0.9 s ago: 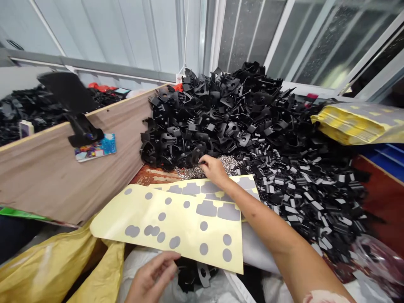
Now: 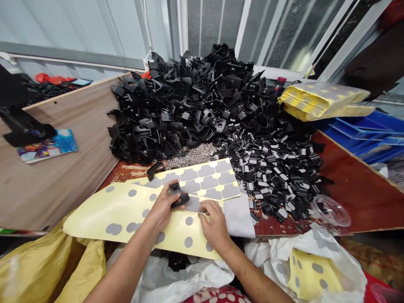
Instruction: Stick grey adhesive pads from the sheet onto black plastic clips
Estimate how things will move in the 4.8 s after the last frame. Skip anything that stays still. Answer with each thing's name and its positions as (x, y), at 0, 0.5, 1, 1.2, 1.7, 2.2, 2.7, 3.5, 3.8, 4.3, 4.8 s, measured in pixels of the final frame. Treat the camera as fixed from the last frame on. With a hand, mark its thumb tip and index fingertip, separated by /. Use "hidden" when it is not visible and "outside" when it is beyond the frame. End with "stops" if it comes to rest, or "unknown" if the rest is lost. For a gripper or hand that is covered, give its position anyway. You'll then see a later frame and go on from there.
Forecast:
yellow backing sheet with grey dots: (144, 216) (144, 216) (144, 216) (144, 216) (144, 216) (150, 225) (144, 231) (140, 232) (137, 232) (137, 232) (141, 235)
black plastic clip: (177, 194) (180, 200) (185, 207) (185, 208) (183, 207) (170, 271) hidden hidden hidden hidden hidden
black plastic clip: (155, 170) (155, 170) (155, 170) (155, 170) (155, 170) (155, 170) (155, 170) (198, 160) (219, 194) (219, 220) (192, 212)
grey adhesive pad with hole: (193, 205) (195, 211) (189, 215) (187, 215) (188, 217) hidden hidden hidden hidden hidden hidden
left hand: (184, 193)/(178, 181) (183, 195)/(182, 186) (177, 195)/(188, 192) (176, 196)/(187, 192) (191, 208)/(182, 199) (162, 275)/(174, 246) (176, 223)/(181, 208) (185, 198)/(187, 192) (207, 194)/(215, 189) (207, 198)/(215, 201) (198, 202)/(196, 195)
right hand: (204, 215)/(199, 212) (207, 207)/(207, 197) (201, 208)/(198, 202) (200, 208)/(197, 203) (195, 215)/(189, 201) (215, 229)/(214, 212) (214, 188)/(205, 180) (193, 157)/(195, 156) (218, 200)/(215, 192) (217, 232)/(214, 227) (231, 211)/(223, 209)

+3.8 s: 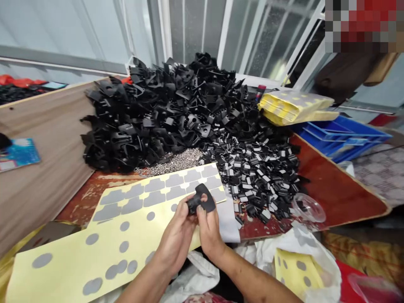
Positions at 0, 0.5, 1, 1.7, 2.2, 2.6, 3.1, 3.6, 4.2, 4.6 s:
yellow backing sheet with grey dots: (107, 251) (107, 251) (114, 253) (123, 250) (122, 244) (121, 262) stops
black plastic clip: (201, 200) (200, 228) (172, 222) (198, 228) (199, 230) (174, 214) (173, 219) (172, 221) (171, 221) (167, 224)
grey adhesive pad with hole: hidden hidden hidden (197, 203) (187, 196) (198, 214) (176, 228) (175, 230) (172, 231) (171, 237)
left hand: (187, 202)/(197, 196) (187, 206)/(197, 208) (180, 211)/(178, 203) (192, 232)/(205, 207) (198, 231)/(202, 232) (180, 213)/(175, 195) (166, 211)/(174, 201) (162, 212)/(172, 202) (170, 221)/(172, 204) (175, 224)/(166, 213)
right hand: (200, 207)/(198, 198) (198, 241)/(195, 236) (215, 217)/(206, 216) (211, 197)/(202, 200) (197, 204)/(184, 197) (207, 206)/(207, 197) (190, 218)/(186, 212) (188, 218)/(187, 211) (187, 221)/(182, 217) (184, 231)/(178, 218)

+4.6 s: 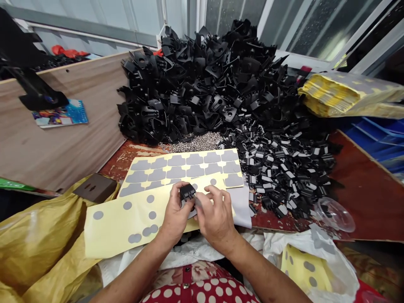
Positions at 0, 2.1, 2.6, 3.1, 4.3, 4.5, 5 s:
yellow backing sheet with grey dots: (148, 217) (369, 289) (308, 262) (330, 277) (315, 269) (312, 272) (330, 277)
white plastic waste bag: (304, 265) (304, 265) (293, 272) (295, 284) (280, 272) (285, 277) (288, 279)
left hand: (195, 197)/(187, 186) (289, 262)/(294, 256) (261, 258)/(264, 255) (272, 260)/(275, 257) (263, 248)/(257, 240) (267, 249)/(263, 254) (266, 262)/(263, 258)
right hand: (203, 205)/(198, 192) (347, 297)/(354, 283) (267, 238)/(266, 235) (286, 245)/(285, 249) (264, 231)/(262, 232) (248, 244)/(248, 241) (268, 249)/(265, 241)

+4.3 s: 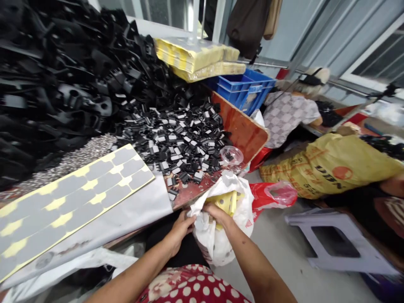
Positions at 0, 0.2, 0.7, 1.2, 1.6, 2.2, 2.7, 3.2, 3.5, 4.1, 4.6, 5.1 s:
yellow sheet full of grey pads: (69, 202) (69, 202) (69, 202) (69, 202) (69, 202) (69, 202) (69, 202) (69, 202) outside outside outside outside
white plastic waste bag: (222, 219) (225, 220) (224, 220) (221, 219) (223, 218) (223, 220) (224, 216) (221, 216) (211, 208) stops
left hand: (195, 216)/(194, 212) (197, 215)/(201, 219) (196, 227)/(198, 224) (194, 210)/(193, 209) (195, 208)/(195, 204) (195, 209)/(193, 212) (197, 210)/(198, 211) (190, 233)/(190, 229) (127, 172)/(135, 165) (128, 169)/(130, 161) (125, 170)/(127, 162) (125, 170)/(131, 163)
right hand: (200, 199)/(200, 201) (193, 220)/(193, 216) (205, 212)/(202, 207) (210, 208)/(210, 203) (197, 218)/(197, 212) (207, 214)/(204, 213) (214, 221)/(203, 219) (195, 199)/(193, 198) (149, 161)/(140, 160) (136, 163)/(136, 164) (139, 164)/(134, 166) (135, 163)/(133, 165)

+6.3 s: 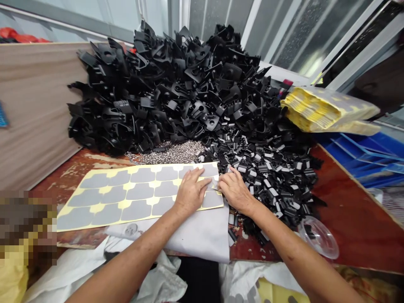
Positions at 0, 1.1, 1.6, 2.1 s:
yellow sheet full of grey pads: (139, 194) (139, 194) (158, 188) (146, 192)
right hand: (219, 186)/(219, 189) (215, 212)/(211, 214) outside unknown

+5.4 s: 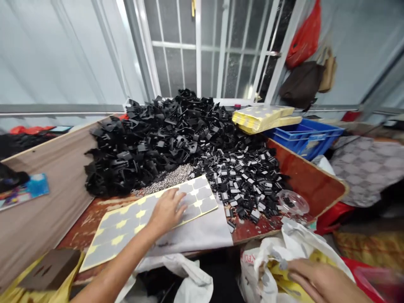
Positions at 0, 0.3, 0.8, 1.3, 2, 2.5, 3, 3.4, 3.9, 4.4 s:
black plastic clip: hidden hidden (149, 164) (191, 169) (215, 198) (216, 198) (205, 214) (204, 214) stops
grey adhesive pad: (208, 205) (208, 205) (208, 205) (208, 205) (208, 226) (198, 283) (208, 229) (207, 227) stops
left hand: (186, 206)/(188, 197) (181, 234)/(190, 215) (178, 230)/(186, 208) (173, 204)/(177, 203) (218, 200)/(217, 189) (219, 200)/(216, 190) (199, 203)/(206, 203) (198, 203)/(207, 202) (203, 214)/(204, 204) (199, 211)/(203, 203)
right hand: (278, 277)/(278, 286) (204, 218)/(199, 224) (148, 169)/(149, 164) (196, 174)/(194, 175) (218, 224)/(215, 225) (218, 257)/(211, 256) (218, 221)/(216, 215) (216, 218)/(214, 215) stops

